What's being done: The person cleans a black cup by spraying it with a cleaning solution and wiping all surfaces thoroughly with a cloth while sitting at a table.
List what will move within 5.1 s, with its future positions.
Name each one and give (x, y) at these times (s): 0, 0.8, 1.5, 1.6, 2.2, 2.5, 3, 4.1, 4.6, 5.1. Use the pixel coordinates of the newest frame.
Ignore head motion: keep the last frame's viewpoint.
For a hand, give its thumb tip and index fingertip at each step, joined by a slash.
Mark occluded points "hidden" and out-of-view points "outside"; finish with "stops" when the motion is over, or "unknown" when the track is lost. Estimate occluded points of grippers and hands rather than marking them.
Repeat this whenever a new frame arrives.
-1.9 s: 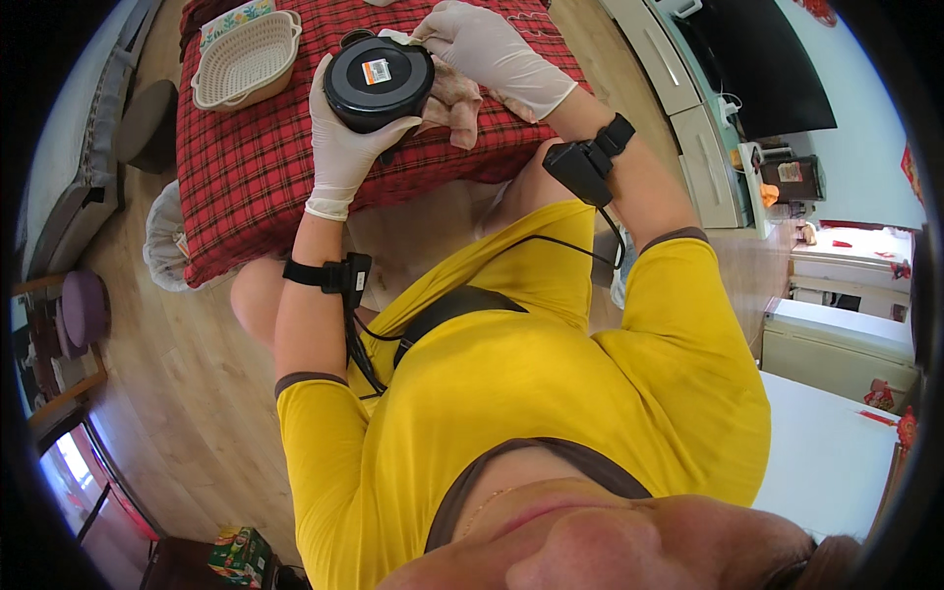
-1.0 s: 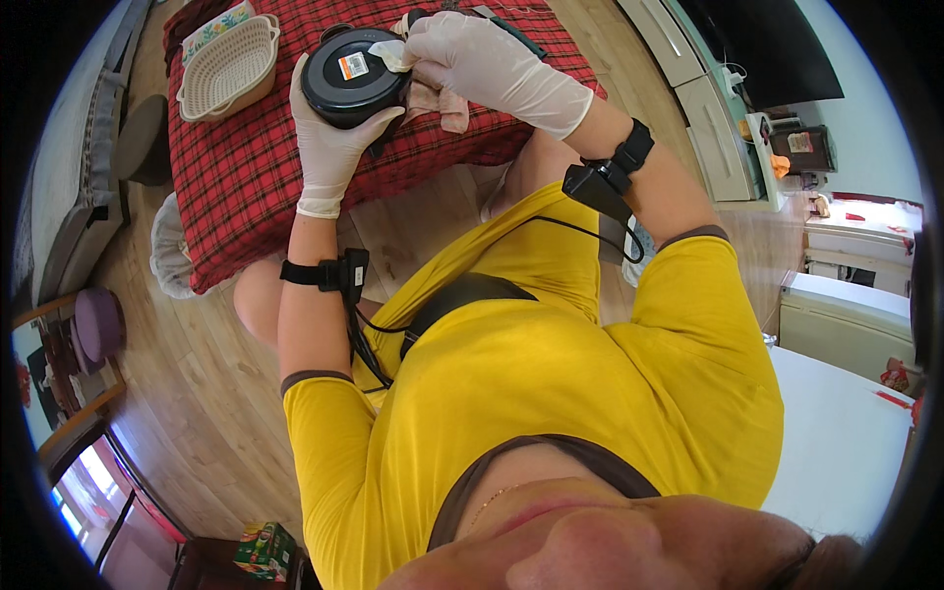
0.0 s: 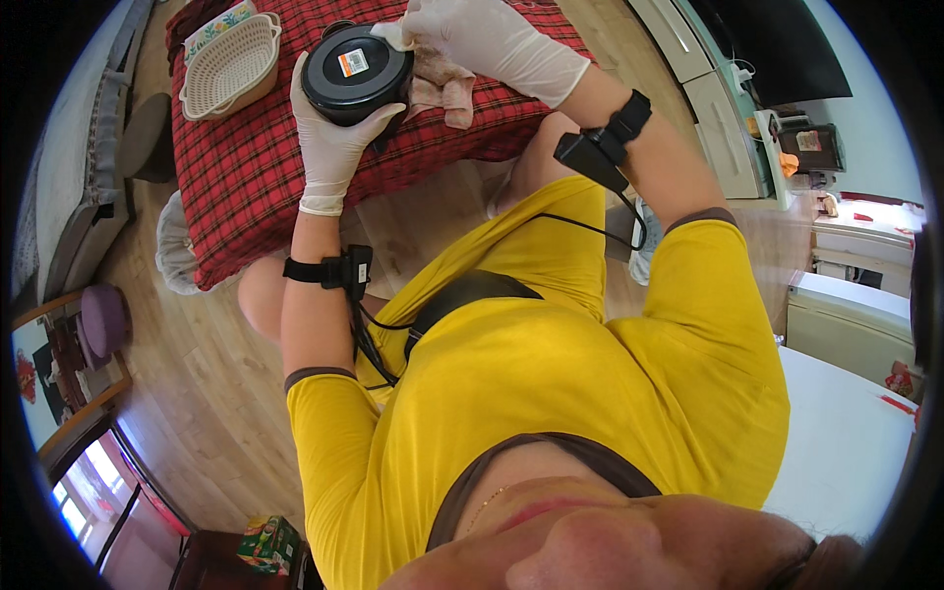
small white wipe: (389, 34) (425, 26) (413, 38) (406, 26) (366, 19) (338, 26) hidden (424, 33) (381, 70) (371, 25)
right hand: (417, 42)/(422, 34) (431, 13)/(406, 21) (414, 34)/(412, 29) (404, 30)/(408, 27) (362, 23)/(383, 18) (338, 28)/(356, 21) (320, 53)/(318, 47) (453, 62)/(422, 44) (415, 79)/(396, 73) (395, 18)/(391, 24)

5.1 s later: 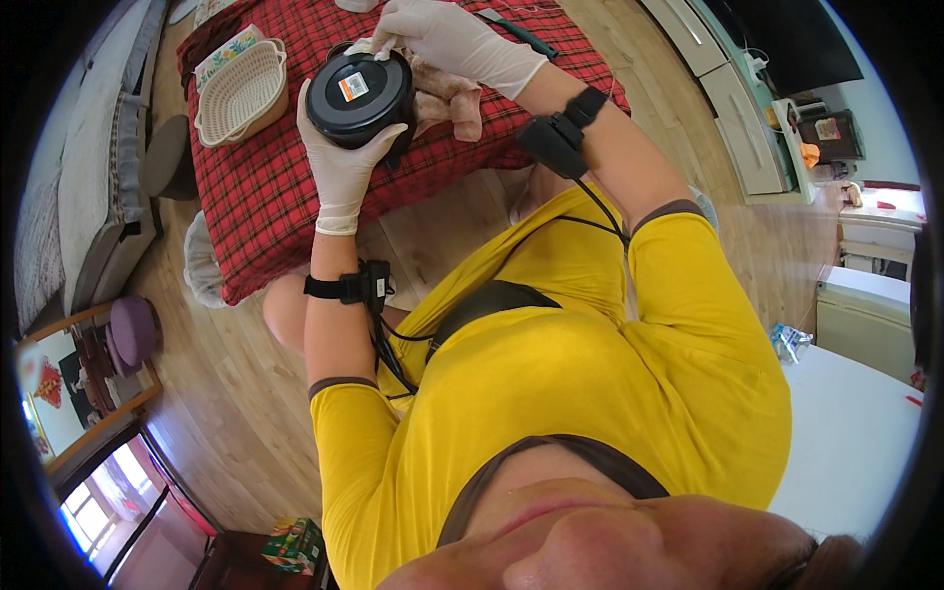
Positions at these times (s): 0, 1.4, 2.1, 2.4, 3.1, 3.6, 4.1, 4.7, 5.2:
black thermos cup with handle: (360, 99) (364, 109) (392, 101) (398, 84) (344, 112) (327, 121) (321, 139) (334, 136) (340, 125)
small white wipe: (370, 47) (402, 62) (413, 41) (438, 23) (409, 48) (372, 68) hidden hidden (333, 77)
left hand: (407, 127)/(316, 82) (289, 140)/(324, 134) (325, 124)/(348, 123) (317, 116)/(363, 109) (275, 140)/(308, 129) (290, 141)/(306, 141) (356, 148)/(339, 149) (374, 152)/(350, 148) (372, 151)/(348, 147)
right hand: (393, 39)/(390, 44) (389, 40)/(412, 48) (373, 70)/(400, 0) (408, 40)/(424, 5) (421, 38)/(400, 43) (381, 48)/(364, 34) (300, 151)/(276, 125) (292, 124)/(276, 109) (330, 78)/(318, 66)

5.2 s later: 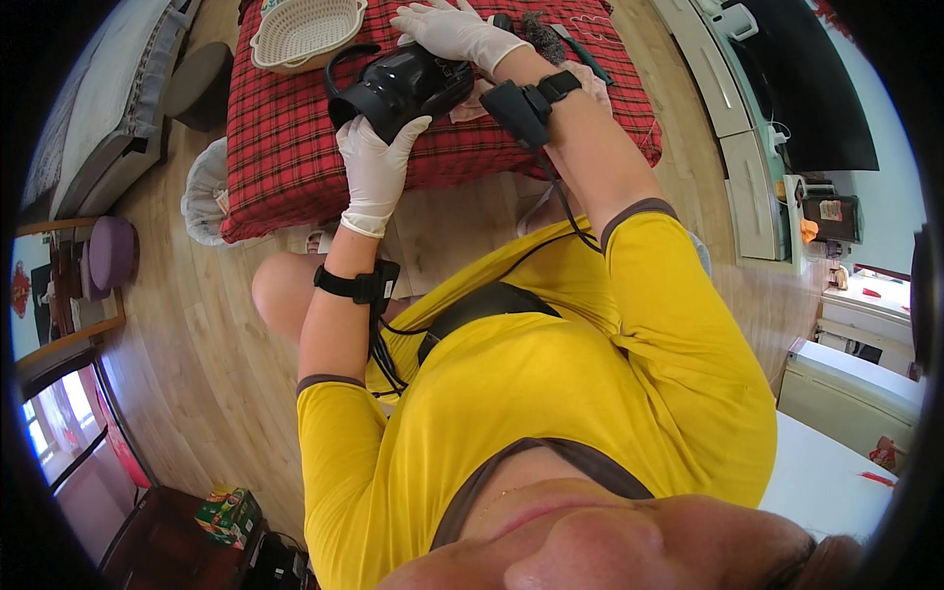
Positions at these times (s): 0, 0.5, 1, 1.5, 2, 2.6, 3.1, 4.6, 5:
black thermos cup with handle: (401, 86) (389, 85) (361, 98) (369, 89) (341, 83) (339, 82) (369, 86) (358, 71) (334, 58)
small white wipe: (404, 40) hidden hidden hidden (348, 38) (357, 27) (364, 18) (415, 47) (352, 102)
left hand: (428, 119)/(403, 109) (397, 103)/(385, 87) (310, 106)/(341, 103) (292, 110)/(328, 101) (324, 101)/(322, 93) (298, 116)/(321, 89) (324, 118)/(321, 104) (320, 108)/(338, 81) (326, 105)/(343, 79)
right hand: (403, 40)/(392, 26) (391, 38)/(383, 14) (346, 80)/(332, 43) (335, 113)/(317, 71) (351, 27)/outside (343, 52)/outside (354, 10)/outside (421, 23)/(390, 20) (346, 71)/(388, 4)

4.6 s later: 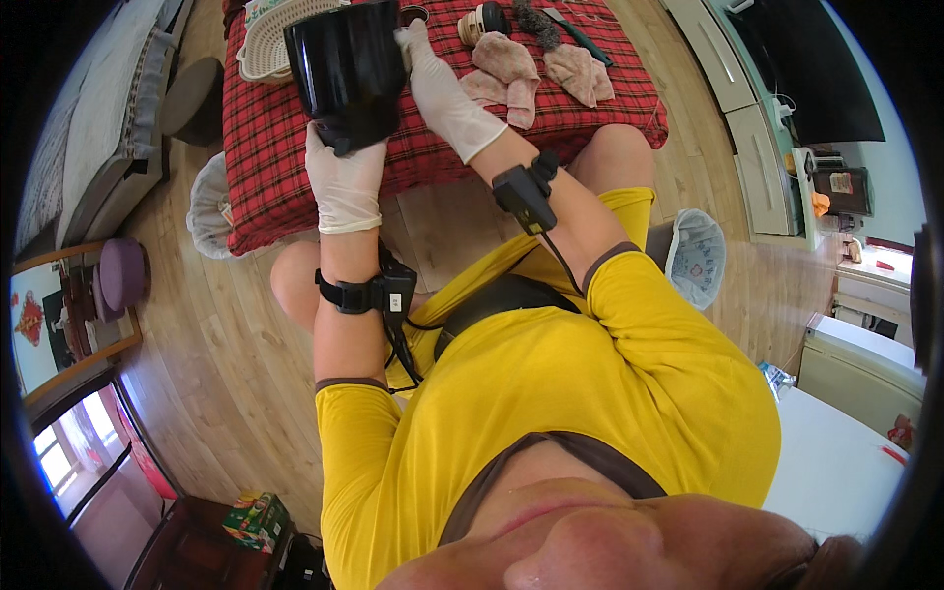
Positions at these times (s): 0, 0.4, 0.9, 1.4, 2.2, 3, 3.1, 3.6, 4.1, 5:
black thermos cup with handle: (348, 74) (322, 63) (363, 74) (361, 68) (378, 79) (355, 76) (357, 66) (342, 66) (349, 63) (355, 65)
small white wipe: (403, 44) (342, 107) (408, 79) (449, 66) hidden (467, 87) stops
clear spray bottle with teal nozzle: hidden hidden hidden hidden hidden outside outside outside (493, 71) (496, 79)
left hand: (314, 114)/(329, 86) (319, 111)/(334, 83) (339, 115)/(357, 86) (299, 119)/(341, 85) (293, 110)/(343, 93) (312, 98)/(324, 90) (312, 94)/(322, 86) (314, 89)/(327, 78) (343, 86)/(335, 76) (295, 94)/(330, 71)
right hand: (406, 19)/(375, 19) (332, 77)/(368, 4) outside (468, 20)/(448, 29) (410, 36)/(414, 27) outside outside outside (445, 78)/(439, 58) (449, 90)/(444, 71)

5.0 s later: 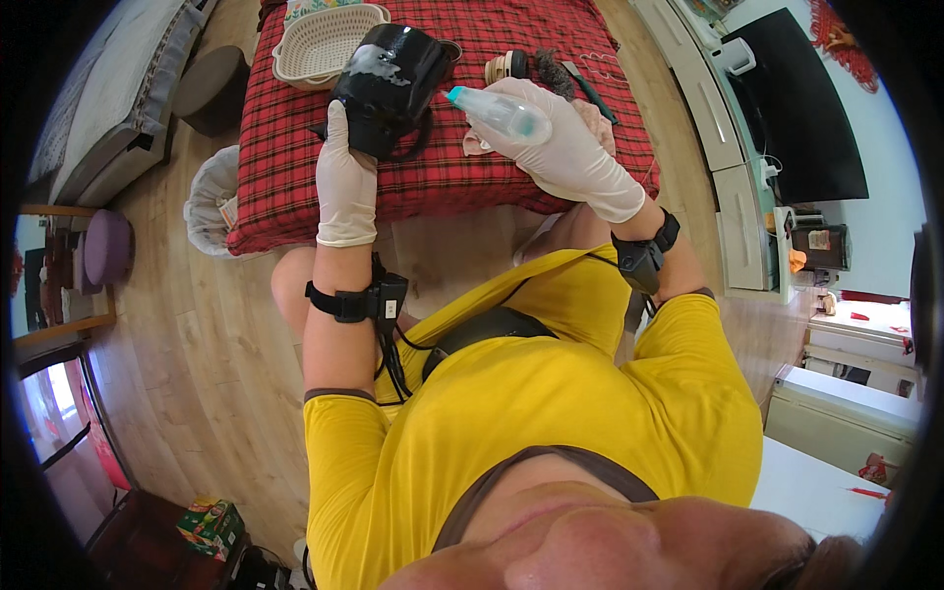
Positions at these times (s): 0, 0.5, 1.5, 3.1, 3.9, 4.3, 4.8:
black thermos cup with handle: (388, 88) (372, 90) (381, 102) (395, 103) (375, 101) (365, 109) (400, 101)
clear spray bottle with teal nozzle: (519, 127) (524, 21) (491, 26) stops
left hand: (328, 104)/(361, 89) (328, 108)/(340, 95) (352, 112)/(356, 100) (345, 130)/(361, 110) (313, 139)/(347, 108) (318, 136)/(347, 103) (379, 133)/(380, 129)
right hand: (476, 130)/(473, 111) outside (509, 119)/(505, 95) (367, 143)/(343, 108) (365, 172)/(338, 127) (367, 137)/(370, 71) (375, 110)/(355, 85)

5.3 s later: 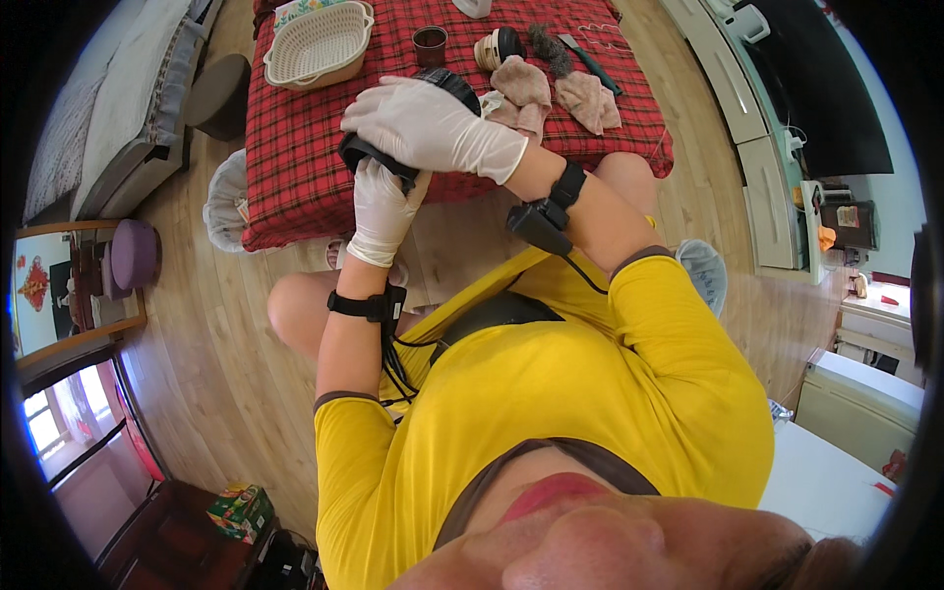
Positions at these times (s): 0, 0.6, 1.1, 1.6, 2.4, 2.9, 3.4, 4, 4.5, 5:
black thermos cup with handle: (416, 122) (419, 127) (414, 126) (405, 131) (392, 121) (388, 107) (372, 87) (354, 96) (406, 98) (409, 101)
left hand: (425, 168)/(404, 154) (435, 179)/(418, 158) (431, 178)/(410, 149) (430, 169)/(408, 148) (397, 148)/(388, 155) (379, 125)/(382, 133) (300, 132)/(326, 104) (333, 128)/(344, 101) (356, 126)/(382, 98) (341, 123)/(379, 97)
right hand: (367, 133)/(351, 122) (379, 153)/(362, 141) (399, 152)/(365, 129) (412, 104)/(389, 84) (401, 80)/(383, 71) (372, 107)/(351, 91) (348, 156)/(316, 116) (408, 33)/outside (463, 61)/(431, 7) (424, 86)/(443, 48)

